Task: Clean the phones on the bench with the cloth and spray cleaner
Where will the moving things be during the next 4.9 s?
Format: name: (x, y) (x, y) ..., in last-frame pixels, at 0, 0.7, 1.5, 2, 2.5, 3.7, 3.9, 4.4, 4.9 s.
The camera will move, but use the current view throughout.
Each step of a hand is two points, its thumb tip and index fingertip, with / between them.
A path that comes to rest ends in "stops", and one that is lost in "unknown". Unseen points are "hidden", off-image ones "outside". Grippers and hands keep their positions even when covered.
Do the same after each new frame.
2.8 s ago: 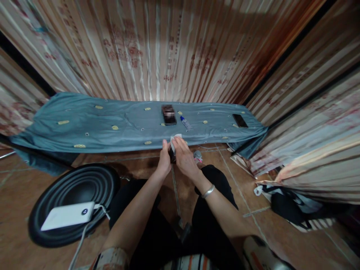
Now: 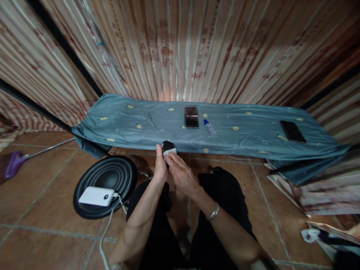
black flip phone: (168, 149) (180, 159) (174, 155) (177, 155) (165, 151) (177, 156) (180, 157) (178, 158) (183, 159)
small white cloth: (170, 152) (181, 147) (181, 157) (184, 157) (175, 172) (184, 159) (187, 158) (188, 162) (189, 155)
left hand: (158, 144)/(169, 146) (176, 150)/(180, 149) (170, 148)/(175, 147) (172, 149)/(177, 149) (160, 145)/(164, 146) (182, 160)/(176, 150) (185, 164)/(180, 151) (184, 164)/(179, 150) (188, 166)/(184, 153)
right hand: (173, 167)/(164, 155) (186, 154)/(181, 144) (179, 159)/(179, 149) (183, 157)/(182, 149) (176, 168)/(172, 162) (184, 158)/(182, 151) (187, 156)/(185, 149) (189, 156)/(184, 152) (190, 152)/(185, 150)

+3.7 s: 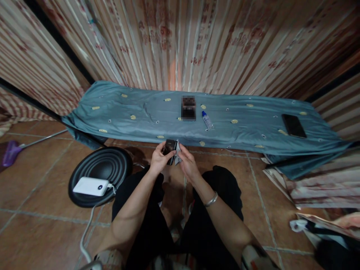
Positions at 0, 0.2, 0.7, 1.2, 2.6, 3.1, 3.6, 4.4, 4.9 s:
black flip phone: (170, 149) (173, 150) (171, 151) (177, 152) (166, 147) (177, 152) (173, 151) (181, 159) (180, 155)
small white cloth: (177, 152) (181, 152) (181, 155) (182, 148) (175, 155) (182, 149) (177, 148) (183, 149) (185, 152)
left hand: (175, 153)/(169, 143) (178, 157)/(173, 144) (177, 158)/(172, 143) (181, 159)/(177, 146) (167, 141)/(168, 144) (177, 149)/(179, 150) (173, 145)/(175, 147) (184, 158)/(181, 151) (182, 153)/(177, 148)
right hand: (177, 152)/(176, 144) (181, 149)/(178, 142) (181, 149)/(177, 145) (183, 146)/(179, 143) (177, 156)/(169, 148) (182, 148)/(176, 141) (180, 153)/(174, 144) (186, 152)/(178, 143) (184, 147)/(180, 141)

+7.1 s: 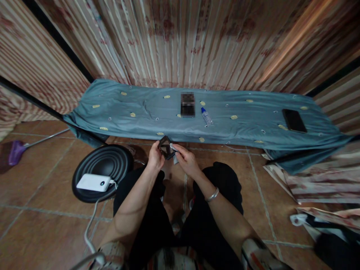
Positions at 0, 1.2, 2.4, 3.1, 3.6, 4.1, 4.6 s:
black flip phone: (166, 148) (164, 144) (169, 150) (167, 146) (168, 146) (173, 147) (179, 147)
small white cloth: (174, 154) (175, 159) (169, 146) (164, 150) (166, 150) (169, 147) (195, 134)
left hand: (159, 141)/(163, 141) (159, 136)/(157, 136) (164, 143)/(166, 138) stops
right hand: (176, 153)/(169, 145) (169, 156)/(169, 153) (173, 153)/(166, 145) (168, 161)/(161, 150) (169, 160)/(162, 151) (176, 156)/(169, 147) (200, 139)/(195, 132)

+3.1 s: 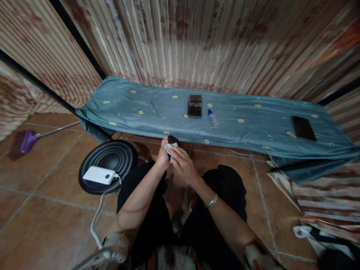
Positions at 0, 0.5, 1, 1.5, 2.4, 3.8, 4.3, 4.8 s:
black flip phone: (172, 145) (173, 145) (179, 146) (185, 146) (190, 152) (187, 149) (182, 145) (186, 147)
small white cloth: (170, 148) (172, 148) (176, 145) (201, 134) (201, 128) (197, 135) (187, 140) (191, 135)
right hand: (173, 159)/(167, 148) (174, 158)/(168, 149) (181, 155)/(175, 145) (206, 140)/(202, 133) (201, 141)/(198, 129) (197, 139)/(196, 131) (189, 147)/(185, 139) (193, 144)/(189, 134)

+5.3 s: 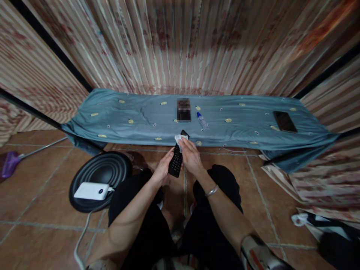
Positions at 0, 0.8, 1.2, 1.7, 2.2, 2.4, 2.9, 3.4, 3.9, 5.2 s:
black flip phone: (178, 153) (172, 149) (175, 152) (175, 152) (174, 149) (175, 151) (172, 148) (176, 151) (176, 153) (167, 148)
small white cloth: (180, 140) (174, 148) (173, 144) (176, 146) (178, 147) (177, 146) (179, 147) (188, 147) (175, 148) (167, 160)
left hand: (175, 151)/(176, 146) (167, 147)/(169, 143) (172, 150)/(173, 144) (172, 150)/(173, 145) (170, 149)/(170, 144) (172, 150)/(173, 145) (168, 148)/(169, 143) (172, 149)/(174, 145) (171, 149)/(177, 147) (162, 148)/(165, 146)
right hand: (183, 148)/(177, 140) (179, 155)/(171, 148) (180, 153)/(172, 146) (183, 153)/(174, 148) (185, 153)/(176, 149) (183, 152)/(175, 148) (185, 152)/(177, 149) (193, 144)/(187, 140) (179, 153)/(172, 146) (168, 167)/(160, 164)

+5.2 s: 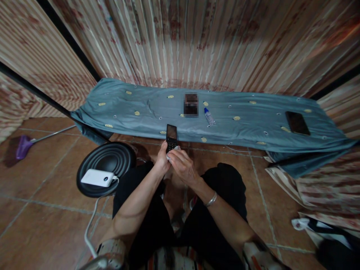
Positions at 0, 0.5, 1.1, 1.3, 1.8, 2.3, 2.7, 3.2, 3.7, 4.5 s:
black flip phone: (172, 142) (169, 137) (182, 144) (180, 142) (179, 142) (170, 139) (169, 138) (172, 140) (176, 140) (184, 145)
small white cloth: (172, 153) (183, 151) (184, 145) (185, 145) (187, 148) (178, 161) (175, 158) (167, 159) (172, 151) (197, 145)
left hand: (167, 141)/(170, 139) (164, 137)/(167, 133) (178, 144)/(179, 139) (176, 142)/(177, 137) (175, 142)/(176, 138) (166, 139)/(168, 135) (164, 138)/(167, 135) (166, 141)/(169, 138) (170, 142)/(172, 138) (175, 143)/(181, 140)
right hand: (172, 160)/(164, 156) (185, 150)/(179, 145) (187, 148)/(180, 143) (189, 146)/(182, 142) (187, 147)/(183, 143) (180, 156)/(175, 152) (178, 159)/(173, 155) (171, 160)/(163, 157) (175, 152)/(169, 149) (197, 135)/(195, 136)

